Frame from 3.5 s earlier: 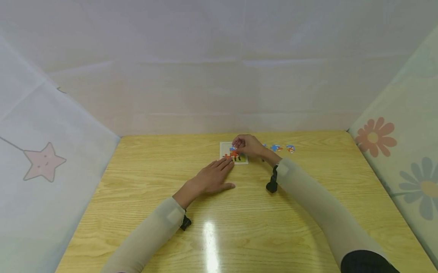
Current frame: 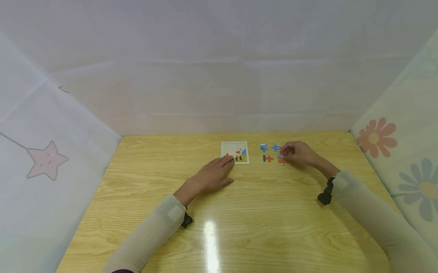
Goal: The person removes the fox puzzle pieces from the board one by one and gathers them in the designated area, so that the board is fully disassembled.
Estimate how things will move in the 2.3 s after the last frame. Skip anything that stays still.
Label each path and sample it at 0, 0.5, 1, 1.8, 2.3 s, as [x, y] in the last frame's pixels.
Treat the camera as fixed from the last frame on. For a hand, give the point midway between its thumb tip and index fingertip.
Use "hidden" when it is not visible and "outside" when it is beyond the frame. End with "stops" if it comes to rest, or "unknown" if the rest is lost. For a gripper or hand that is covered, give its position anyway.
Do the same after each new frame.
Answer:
right hand: [277, 156] [276, 156] [270, 150] [245, 146] [237, 148]

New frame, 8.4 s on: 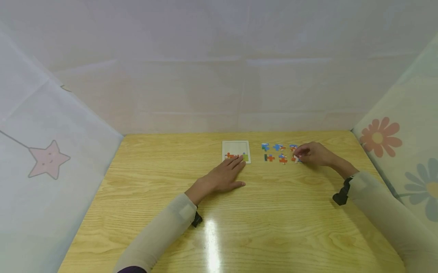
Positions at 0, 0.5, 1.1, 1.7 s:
right hand: [291, 157] [291, 157] [285, 151] [263, 149]

